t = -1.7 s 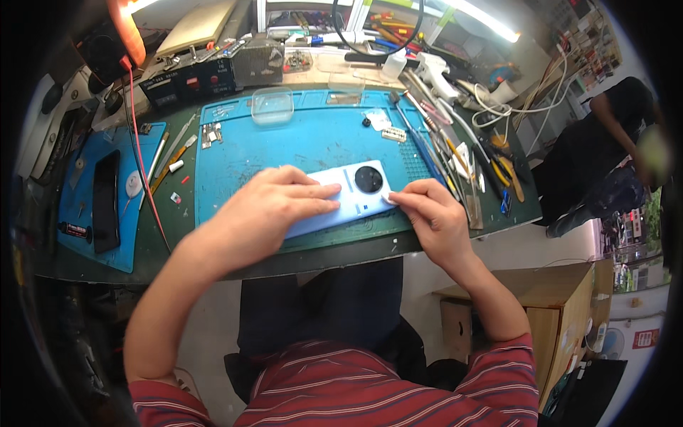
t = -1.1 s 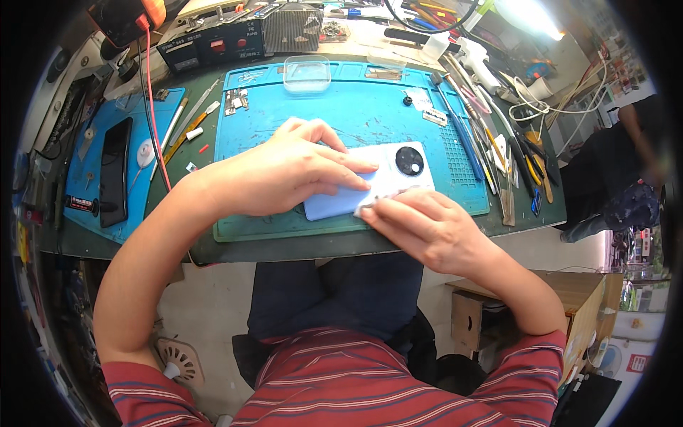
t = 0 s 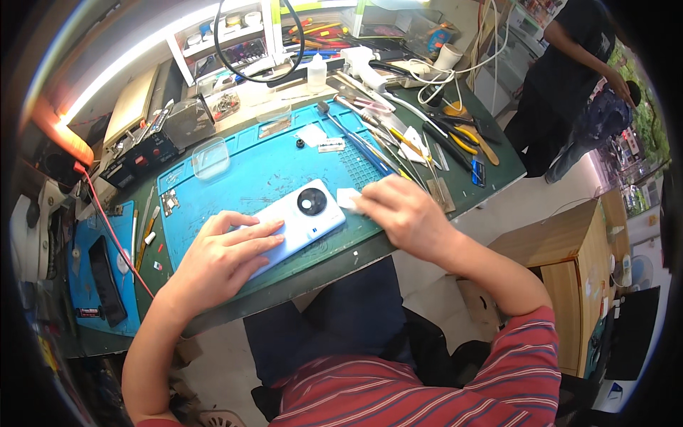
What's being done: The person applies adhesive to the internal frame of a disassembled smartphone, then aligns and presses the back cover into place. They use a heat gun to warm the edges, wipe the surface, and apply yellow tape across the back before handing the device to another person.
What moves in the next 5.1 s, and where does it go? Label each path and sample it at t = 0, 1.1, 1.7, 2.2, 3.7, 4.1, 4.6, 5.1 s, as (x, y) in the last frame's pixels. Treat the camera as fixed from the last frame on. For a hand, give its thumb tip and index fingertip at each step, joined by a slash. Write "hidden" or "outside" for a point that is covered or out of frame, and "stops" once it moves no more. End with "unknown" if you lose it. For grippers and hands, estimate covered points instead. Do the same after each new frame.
light blue smartphone: (290, 226) (239, 181) (236, 224) (226, 224) (239, 239) (243, 240) (239, 232) (239, 232)
white wiping cloth: (349, 199) (398, 142) stops
left hand: (262, 262)/(277, 239) (227, 216)/(216, 206) (219, 208)/(229, 179) (215, 195)/(235, 190) (232, 215)/(251, 214) (236, 218)/(253, 218) (233, 207)/(248, 209) (233, 209)/(249, 209)
right hand: (380, 211)/(363, 197) (304, 164)/(320, 113) (233, 202)/(230, 201) (199, 80)/(204, 54) outside outside stops

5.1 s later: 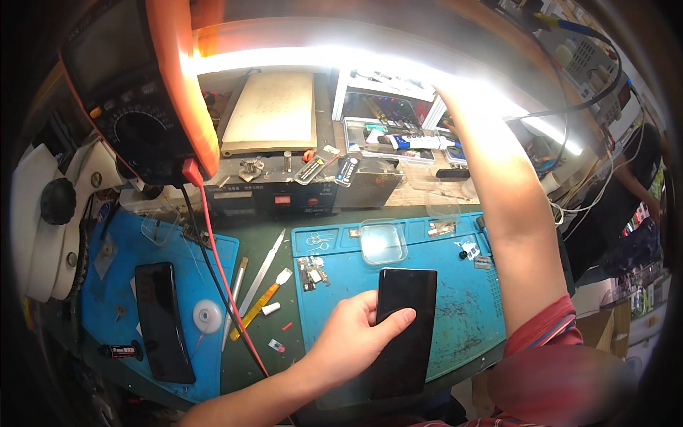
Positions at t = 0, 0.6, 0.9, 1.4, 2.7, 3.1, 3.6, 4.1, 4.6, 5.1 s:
light blue smartphone: (404, 332) (405, 331) (406, 332) (405, 331) (377, 312) (382, 321) (347, 285) (358, 294) (376, 340) (292, 334)
yellow rubber band: hidden hidden hidden hidden (455, 262) (396, 243) (371, 260) (411, 322) (386, 348) (372, 366)
left hand: (411, 312)/(412, 308) (413, 311)/(411, 310) (414, 313)/(413, 312) (413, 313)/(411, 312) (380, 291)/(373, 257) (389, 305)/(384, 263) (345, 258)/(321, 213) (347, 267)/(352, 219) (371, 304)/(399, 277) (262, 276)/(312, 271)
right hand: (411, 17)/(418, 15) (414, 17)/(418, 15) (416, 19)/(420, 18) (414, 24)/(418, 24) (466, 253)/(457, 249) (410, 243)/(415, 229) (406, 322)/(424, 316) (449, 398)/(459, 371) (379, 406)/(407, 377) (435, 402)/(450, 366)

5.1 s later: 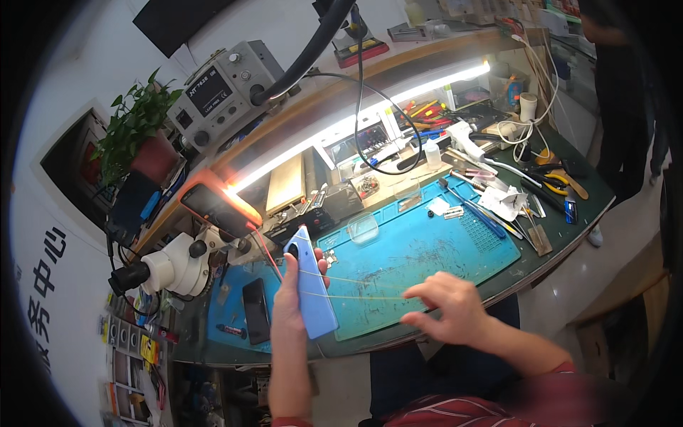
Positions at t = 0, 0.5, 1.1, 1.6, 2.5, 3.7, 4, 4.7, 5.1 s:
light blue smartphone: (309, 283) (346, 274) (337, 267) (372, 276) (349, 261) (340, 241) (336, 255) (332, 241) (334, 256)
yellow rubber band: (344, 290) (347, 272) (337, 267) (374, 273) (349, 261) (344, 248) (340, 259) (336, 261) (334, 262)
yellow rubber band: hidden hidden hidden hidden (356, 193) (358, 242) (355, 235) (341, 263) (347, 237)
left hand: (284, 252)/(315, 250) (316, 250)/(356, 246) (313, 244)/(350, 237) (352, 244)/(394, 251) (316, 241)/(365, 232) (313, 232)/(329, 220) (324, 238)/(326, 215) (304, 228)/(323, 218) (312, 238)/(318, 221)
right hand: (400, 322)/(405, 291) (363, 324)/(352, 296) (395, 265)/(388, 272) (332, 130)/(332, 114) (352, 179)/(358, 183) (368, 264)/(363, 255) (387, 240)/(383, 228) (358, 280)/(351, 275) (390, 233)/(379, 219)

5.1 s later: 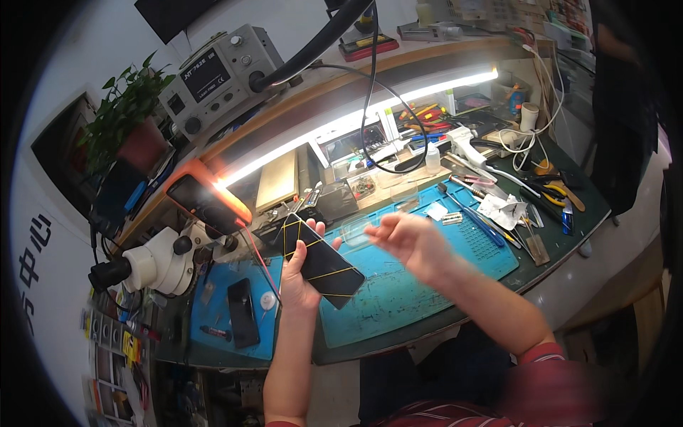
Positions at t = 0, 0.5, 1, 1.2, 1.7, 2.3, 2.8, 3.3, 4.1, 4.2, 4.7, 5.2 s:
light blue smartphone: (322, 260) (314, 251) (313, 257) (305, 253) (299, 252) (303, 260) (306, 257) (326, 264) (344, 243) (341, 245) (336, 254) (348, 256)
yellow rubber band: (322, 267) (317, 257) (316, 262) (308, 255) (302, 253) (305, 261) (306, 257) (319, 249) (342, 234) (340, 236) (335, 245) (348, 248)
yellow rubber band: (337, 241) (325, 269) (327, 258) (324, 266) (317, 256) (322, 263) (311, 260) (324, 256) (345, 248) (342, 249) (337, 258) (350, 261)
left hand: (300, 242)/(307, 224) (297, 232)/(287, 219) (295, 243)/(288, 222) (287, 237)/(278, 219) (276, 241)/(277, 228) (276, 246)/(282, 232) (276, 243)/(280, 222) (311, 270)/(293, 230) (297, 230)/(345, 217) (300, 233)/(352, 223) (298, 241)/(345, 230) (311, 240)/(359, 231)
right hand: (383, 239)/(372, 224) (358, 314)/(345, 296) (373, 276)/(355, 259) (368, 302)/(349, 286) (350, 310)/(338, 283) (356, 314)/(345, 285) (365, 338)/(350, 317) (349, 273)/(346, 257) (364, 237)/(355, 241) (361, 242)/(351, 247) (383, 222)/(373, 232) (385, 218)/(373, 227)

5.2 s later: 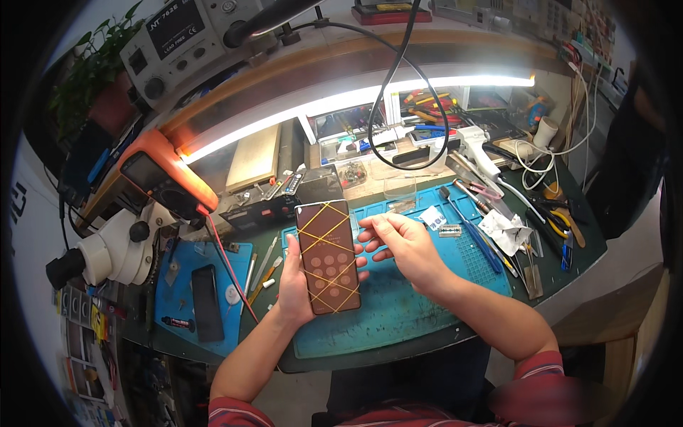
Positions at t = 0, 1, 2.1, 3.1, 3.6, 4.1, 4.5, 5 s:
light blue smartphone: (328, 257) (344, 274) (333, 274) (340, 241) (355, 250) (355, 253) (353, 246) (335, 245)
yellow rubber band: (328, 248) (344, 268) (333, 266) (343, 246) (359, 254) (359, 256) (358, 250) (333, 238)
yellow rubber band: (329, 263) (343, 262) (333, 265) (343, 246) (359, 254) (359, 256) (358, 250) (334, 245)
left hand: (286, 234)/(343, 229) (305, 246)/(366, 253) (294, 243)/(353, 248) (301, 254)/(291, 221) (308, 240)/(296, 228) (312, 246)/(305, 237) (309, 246)/(297, 230) (287, 245)/(342, 217)
right hand: (376, 220)/(360, 227) (366, 230)/(360, 224) (359, 223)/(338, 213) (362, 290)/(323, 241) (378, 305)/(330, 261) (377, 304)/(332, 251) (378, 296)/(335, 251) (345, 290)/(358, 215)

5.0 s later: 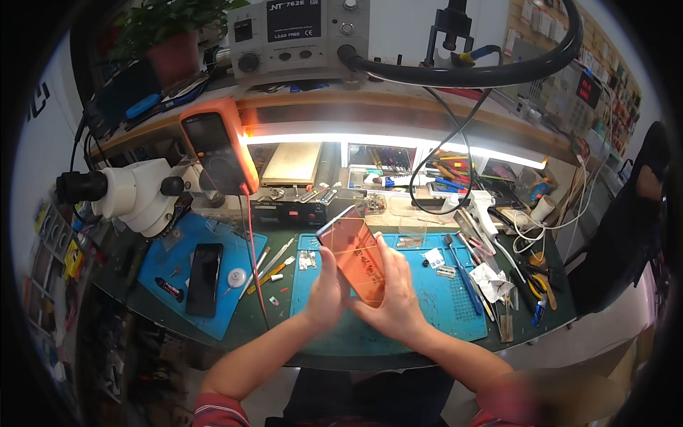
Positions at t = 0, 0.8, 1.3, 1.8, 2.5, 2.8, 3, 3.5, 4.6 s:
light blue smartphone: (355, 256) (334, 250) (333, 259) (337, 262) (348, 270) (350, 272) (349, 273) (335, 266) (347, 266)
yellow rubber band: (355, 250) (334, 243) (334, 250) (339, 254) (354, 264) (360, 258) (360, 258) (339, 253) (348, 258)
yellow rubber band: (354, 256) (334, 255) (333, 263) (337, 267) (347, 273) (347, 277) (347, 278) (334, 270) (347, 271)
left hand: (318, 244)/(365, 235) (297, 225)/(350, 226) (296, 230)/(352, 239) (298, 233)/(355, 241) (319, 242)/(364, 254) (323, 237)/(371, 259) (322, 238)/(372, 258) (305, 233)/(356, 242) (306, 232)/(366, 243)
right hand: (350, 298)/(383, 237) (368, 274)/(350, 268) (386, 257)/(373, 255) (378, 266)/(376, 256) (371, 277)/(377, 273) (381, 278)/(385, 274) (384, 276)/(387, 273) (394, 249)/(397, 250) (401, 251)/(417, 218)

